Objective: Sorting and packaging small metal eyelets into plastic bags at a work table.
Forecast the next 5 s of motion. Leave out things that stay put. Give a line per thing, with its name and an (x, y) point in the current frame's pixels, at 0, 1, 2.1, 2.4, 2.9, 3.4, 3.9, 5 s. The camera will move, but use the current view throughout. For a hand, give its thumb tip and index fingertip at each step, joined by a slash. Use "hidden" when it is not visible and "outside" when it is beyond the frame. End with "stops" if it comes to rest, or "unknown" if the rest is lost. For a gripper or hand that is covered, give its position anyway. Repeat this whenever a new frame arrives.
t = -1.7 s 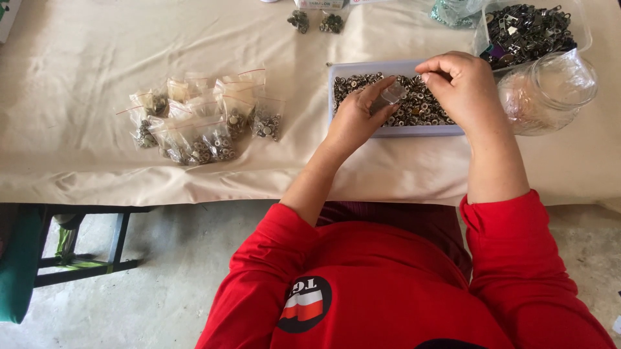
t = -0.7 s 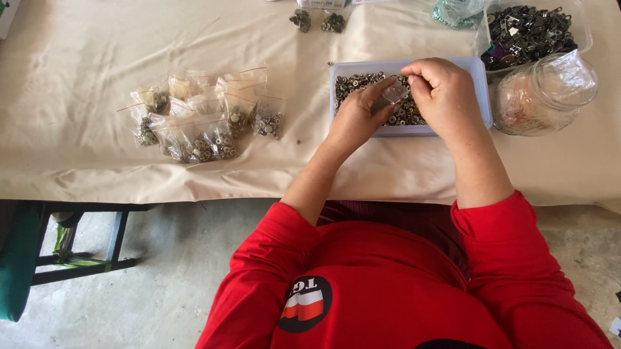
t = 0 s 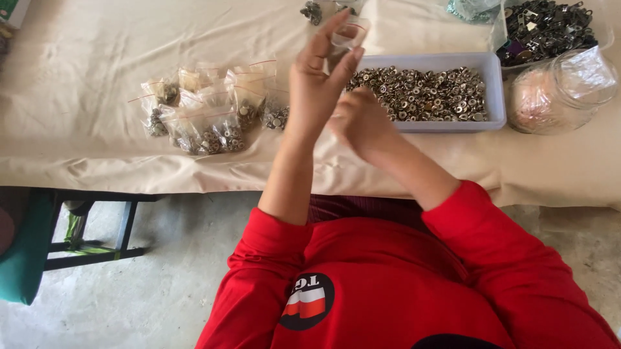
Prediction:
small clear zip bag of eyelets: (347, 37) (354, 47) (401, 82) stops
left hand: (360, 54)/(348, 15) (367, 61)/(355, 30) (403, 98)/(404, 67) (403, 96)/(403, 68) (406, 98)/(406, 69) stops
right hand: (337, 121)/(346, 128) (394, 98)/(390, 88) (437, 81)/(432, 73) (430, 67)/(427, 60) (430, 74)/(424, 66) (426, 77)/(420, 70) (423, 80)/(417, 73) (421, 82)/(415, 64)

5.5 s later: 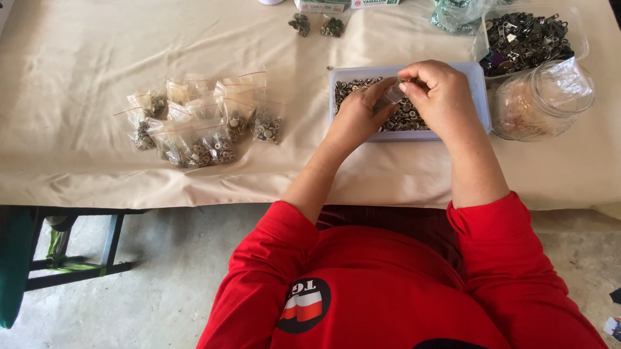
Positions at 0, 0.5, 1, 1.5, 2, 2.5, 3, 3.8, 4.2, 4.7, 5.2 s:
right hand: (405, 85)/(401, 76) (411, 84)/(392, 77) (413, 94)/(384, 74) (420, 90)/(408, 81) (412, 101)/(409, 96) (402, 82)/(401, 78) (403, 82)/(402, 77) (419, 103)/(415, 98) (411, 82)/(408, 76) (406, 83)/(404, 75) (400, 83)/(397, 76)

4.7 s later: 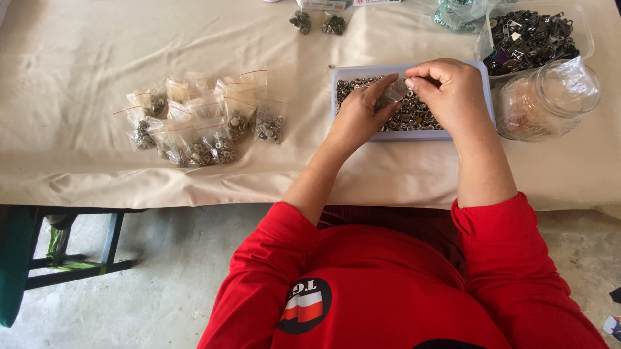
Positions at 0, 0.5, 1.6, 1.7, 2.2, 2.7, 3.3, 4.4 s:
small clear zip bag of eyelets: (395, 92) (393, 93) (396, 91) (397, 91) (398, 92) (394, 92) (396, 94) (112, 155)
left hand: (398, 106)/(396, 76) (398, 107)/(398, 77) (397, 107)/(395, 75) (397, 106)/(395, 75) (397, 107)/(397, 77) (397, 106)/(398, 75) (390, 102)/(400, 70) (146, 153)/(144, 152)
right hand: (409, 82)/(407, 73) (403, 81)/(400, 75) (422, 122)/(418, 118) (425, 119)/(419, 116) (414, 80)/(412, 77) (405, 81)/(400, 76) (407, 88)/(409, 86) (448, 152)/(455, 139)

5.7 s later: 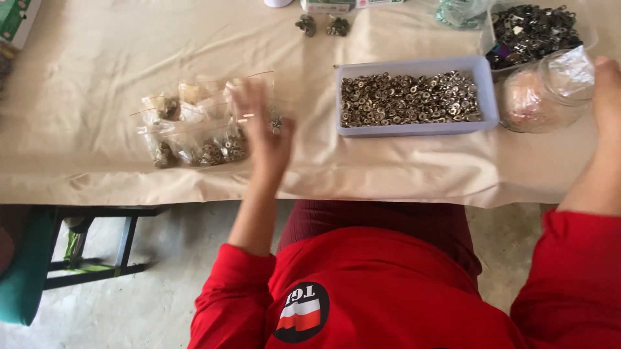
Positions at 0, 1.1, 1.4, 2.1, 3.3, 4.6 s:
small clear zip bag: (574, 70) (381, 140) (382, 140) (391, 178) (364, 125) (391, 81)
left hand: (283, 116)/(255, 84) (374, 132)/(393, 124) (388, 146)/(394, 137) (385, 174)/(396, 168) (373, 140)/(374, 116) (395, 92)/(388, 64)
right hand: (586, 55)/(576, 70) (384, 174)/(385, 172) (411, 160)/(410, 149) (388, 186)/(384, 180) (418, 110)/(412, 106) (413, 65)/(413, 63)

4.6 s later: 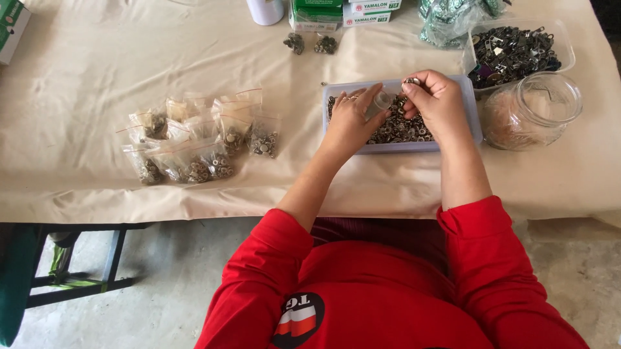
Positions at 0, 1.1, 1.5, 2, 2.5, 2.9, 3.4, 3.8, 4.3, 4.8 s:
right hand: (405, 85)/(404, 83) (398, 83)/(395, 79) (399, 83)/(396, 80) (399, 89)/(398, 82) (396, 90)/(395, 80) (402, 90)/(395, 83) (390, 125)/(390, 120) (413, 95)/(416, 91) (401, 92)/(404, 90) (403, 91)/(403, 89)

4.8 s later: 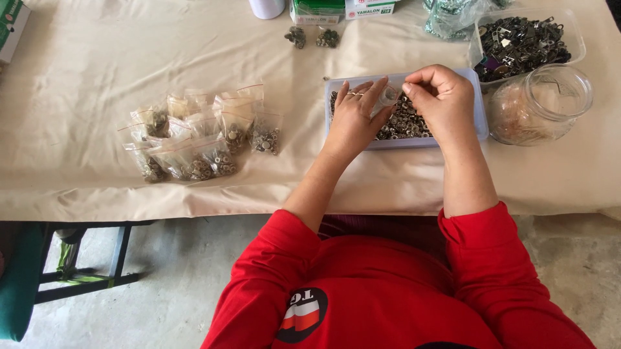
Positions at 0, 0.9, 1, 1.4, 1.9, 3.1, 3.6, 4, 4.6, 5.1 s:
small clear zip bag: (388, 96) (383, 99) (384, 98) (386, 97) (376, 92) (397, 100) (398, 104) (398, 103) (396, 107) (396, 119)
left hand: (391, 110)/(385, 79) (389, 105)/(382, 78) (389, 103)/(383, 77) (394, 110)/(385, 79) (384, 95)/(384, 76) (391, 106)/(400, 88) (395, 119)/(405, 103) (396, 107)/(408, 101) (390, 112)/(391, 112) (405, 126)/(412, 111)
right hand: (406, 86)/(406, 84) (396, 106)/(392, 98) (394, 107)/(392, 93) (404, 98)/(402, 92) (383, 118)/(380, 109) (410, 95)/(405, 89) (412, 101)/(407, 90) (409, 104)/(413, 89) (412, 113)/(412, 97) (407, 123)/(399, 118)

